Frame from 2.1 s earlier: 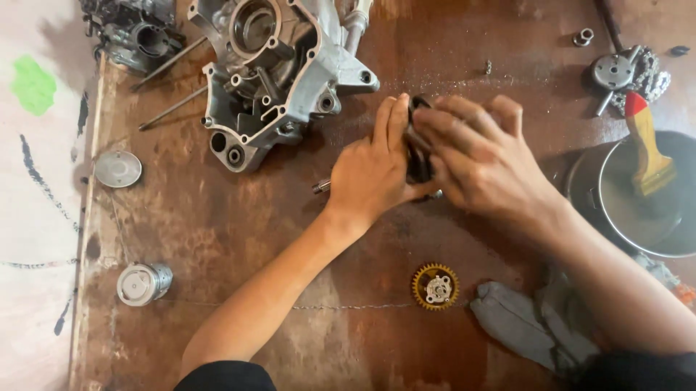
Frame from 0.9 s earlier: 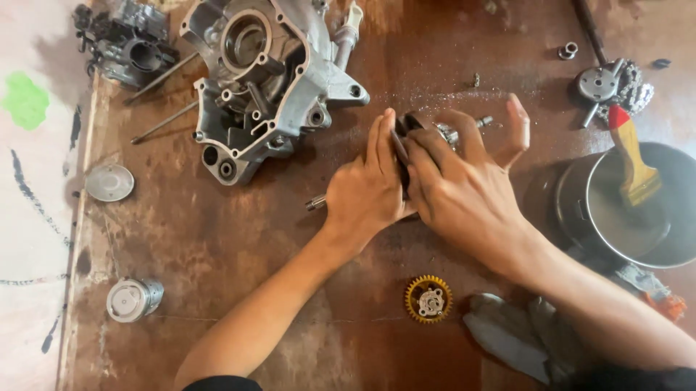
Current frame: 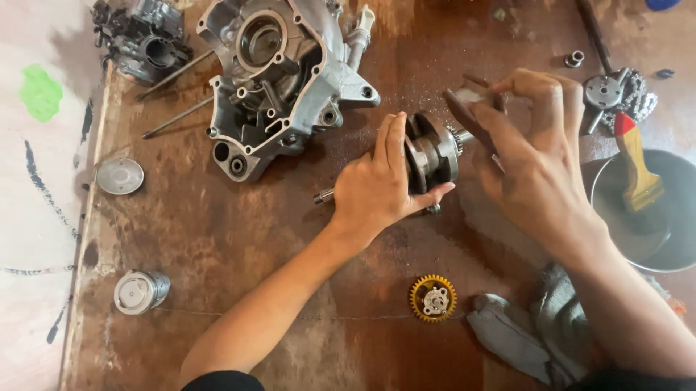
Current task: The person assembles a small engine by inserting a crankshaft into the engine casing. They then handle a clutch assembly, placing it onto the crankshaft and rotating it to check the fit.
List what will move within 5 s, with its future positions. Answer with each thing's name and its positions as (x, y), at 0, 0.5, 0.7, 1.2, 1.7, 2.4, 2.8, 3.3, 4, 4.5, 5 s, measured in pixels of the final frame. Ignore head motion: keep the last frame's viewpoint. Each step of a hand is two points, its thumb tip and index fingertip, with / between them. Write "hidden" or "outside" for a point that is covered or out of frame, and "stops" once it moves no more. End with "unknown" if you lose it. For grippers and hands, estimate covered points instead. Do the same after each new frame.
steel crankshaft with connecting rod: (426, 153) (419, 162) (419, 161) (412, 158) (417, 161) (415, 165) (415, 165) (414, 168) (419, 170) stops
folded brown sandpaper: (472, 110) (427, 132) (429, 128) (423, 147) (431, 151) (434, 164) (427, 157) (431, 159) (438, 166) (438, 165) (438, 148)
left hand: (452, 189)/(393, 110) (449, 192)/(392, 114) (447, 193)/(388, 116) (438, 203)/(391, 105) (444, 198)/(395, 107) (447, 204)/(396, 115) (447, 207)/(398, 121) (446, 207)/(396, 118) (444, 202)/(399, 115) (448, 205)/(399, 119) (442, 209)/(399, 117)
right hand: (478, 154)/(475, 101) (446, 195)/(437, 128) (451, 198)/(427, 131) (422, 178)/(418, 140) (429, 169)/(423, 143) (432, 193)/(430, 147) (426, 194)/(431, 157) (437, 185)/(428, 153) (431, 179)/(427, 150) (434, 172)/(434, 159) (433, 175)/(428, 140)

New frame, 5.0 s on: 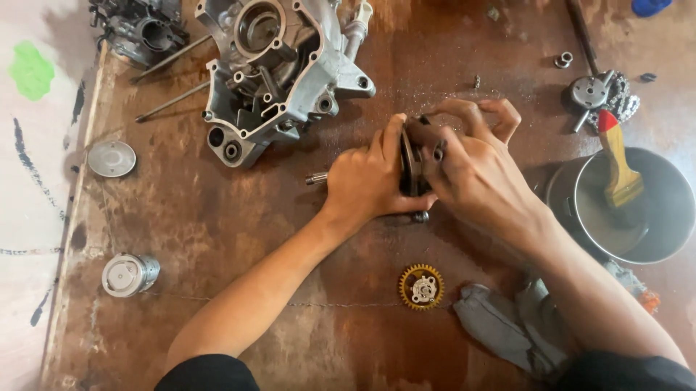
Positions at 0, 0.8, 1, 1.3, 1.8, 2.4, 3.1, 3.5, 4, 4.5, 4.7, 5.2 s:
steel crankshaft with connecting rod: (413, 161) (411, 159) (409, 157) (410, 161) (405, 163) (398, 160) (409, 170) (415, 170) (416, 172) (408, 171) stops
folded brown sandpaper: (427, 139) (439, 158) (427, 153) (440, 169) (431, 169) (415, 160) (432, 173) (437, 182) (440, 174) (426, 182) stops
right hand: (423, 166)/(418, 131) (419, 167)/(420, 147) (415, 162)/(420, 142) (419, 160)/(421, 149) (409, 159)/(418, 152) (406, 164)/(414, 156) (413, 174)/(422, 171) (414, 175)/(422, 163) (418, 173)/(430, 168) (409, 176)/(421, 168) (411, 178)/(418, 166) (415, 181)/(418, 164)

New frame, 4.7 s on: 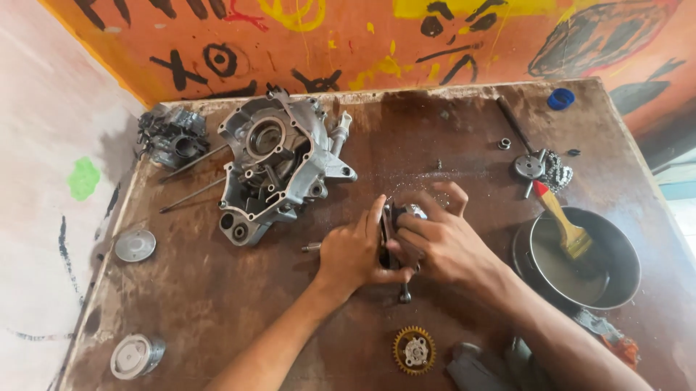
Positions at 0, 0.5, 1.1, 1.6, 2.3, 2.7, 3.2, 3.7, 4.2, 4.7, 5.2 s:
steel crankshaft with connecting rod: (390, 237) (392, 234) (389, 238) (391, 239) (392, 238) (391, 233) (389, 236) (387, 239) (387, 240) (386, 233) (384, 215)
folded brown sandpaper: (403, 241) (403, 242) (399, 247) (401, 247) (403, 244) (400, 234) (399, 241) (398, 247) (396, 245) (402, 237) (412, 227)
left hand: (415, 275)/(376, 193) (416, 275)/(378, 193) (412, 284)/(376, 193) (415, 279)/(374, 193) (417, 273)/(374, 191) (417, 275)/(374, 191) (416, 278)/(374, 192) (414, 279)/(376, 191) (411, 280)/(375, 190) (414, 273)/(370, 186) (407, 247)/(365, 164)
right hand: (392, 242)/(398, 232) (397, 245)/(398, 230) (405, 269)/(401, 244) (413, 257)/(399, 236) (411, 253)/(398, 233) (412, 249)/(400, 233) (408, 249)/(397, 234) (412, 256)/(401, 241) (408, 250)/(400, 239) (410, 249)/(398, 233) (403, 228)/(391, 203)

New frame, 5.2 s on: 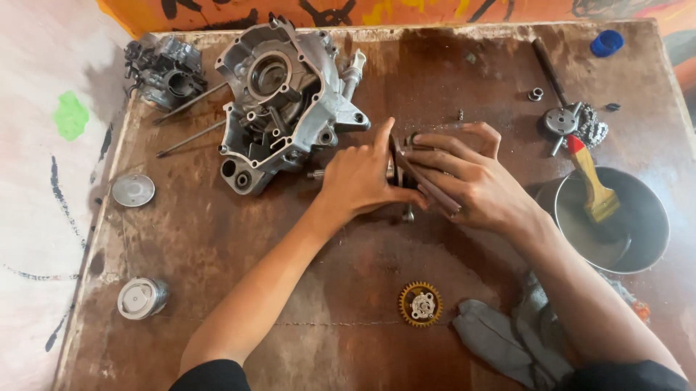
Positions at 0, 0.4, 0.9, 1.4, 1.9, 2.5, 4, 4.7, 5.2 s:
steel crankshaft with connecting rod: (398, 171) (399, 156) (405, 171) (406, 182) (407, 189) (406, 189) (416, 144) (407, 145) (402, 145)
folded brown sandpaper: (430, 185) (428, 153) (428, 158) (425, 175) (418, 186) (420, 178) (459, 129) (430, 148) (422, 143)
left hand: (421, 206)/(379, 113) (415, 209)/(388, 116) (426, 214)/(388, 129) (430, 231)/(389, 135) (428, 240)/(394, 146) (431, 235)/(395, 143) (433, 172)/(379, 122) (424, 169)/(377, 117) (423, 166)/(383, 115)
right hand: (419, 186)/(408, 157) (421, 168)/(411, 131) (422, 172)/(410, 141) (421, 183)/(416, 165) (413, 210)/(420, 176) (425, 201)/(416, 175) (451, 141)/(449, 126) (421, 159)/(409, 126) (418, 153)/(411, 122)

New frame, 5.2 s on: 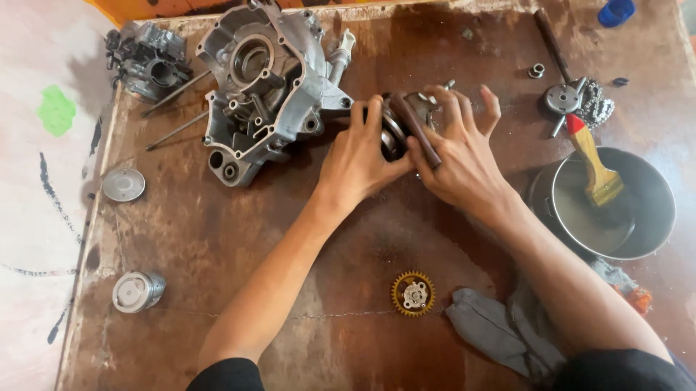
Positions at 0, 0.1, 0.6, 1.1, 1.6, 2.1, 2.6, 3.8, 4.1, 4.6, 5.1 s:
steel crankshaft with connecting rod: (396, 130) (400, 134) (396, 131) (396, 125) (405, 126) (402, 127) (401, 130) (398, 129) (405, 130) stops
folded brown sandpaper: (415, 128) (423, 136) (416, 129) (431, 143) (455, 119) (441, 107) (416, 107) (416, 110) (461, 75) (460, 100) (441, 150)
left hand: (418, 152)/(375, 99) (418, 154)/(378, 98) (417, 155)/(380, 101) (417, 155)/(375, 101) (419, 157)/(380, 100) (423, 159)/(381, 100) (420, 165)/(380, 103) (418, 165)/(374, 102) (419, 170)/(378, 103) stops
right hand: (412, 139)/(404, 106) (414, 144)/(406, 113) (413, 140)/(404, 103) (427, 150)/(418, 121) (453, 135)/(445, 104) (434, 132)/(449, 100) (427, 149)/(413, 123) (419, 157)/(413, 117) (436, 128)/(447, 80) (459, 108)/(461, 90) (435, 160)/(422, 137)

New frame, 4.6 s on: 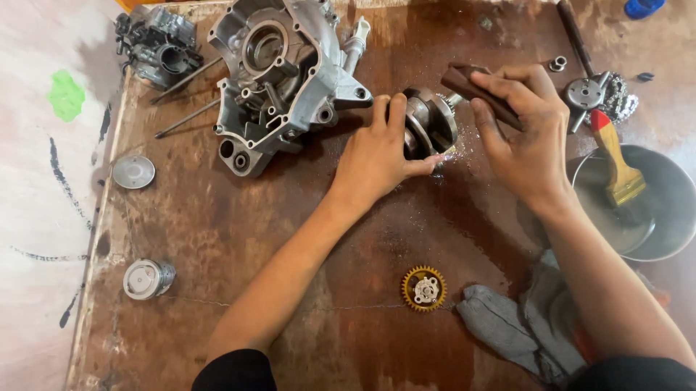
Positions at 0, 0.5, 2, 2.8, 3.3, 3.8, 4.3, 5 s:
steel crankshaft with connecting rod: (424, 124) (419, 125) (410, 115) (421, 124) (417, 125) (416, 125) (425, 126) (422, 129)
folded brown sandpaper: (478, 92) (456, 145) (442, 147) (449, 122) (436, 142) (434, 145) (445, 150) (439, 144)
left hand: (438, 163)/(399, 98) (437, 168)/(393, 94) (424, 156)/(388, 124) (446, 175)/(399, 90) (439, 163)/(377, 97) (433, 166)/(378, 95) (436, 170)/(382, 94) (435, 179)/(384, 102)
right hand: (477, 101)/(480, 82) (451, 155)/(437, 132) (442, 165)/(427, 127) (452, 132)/(453, 118) (445, 145)/(435, 132) (444, 153)/(432, 139) (446, 159)/(435, 135) (452, 161)/(441, 141)

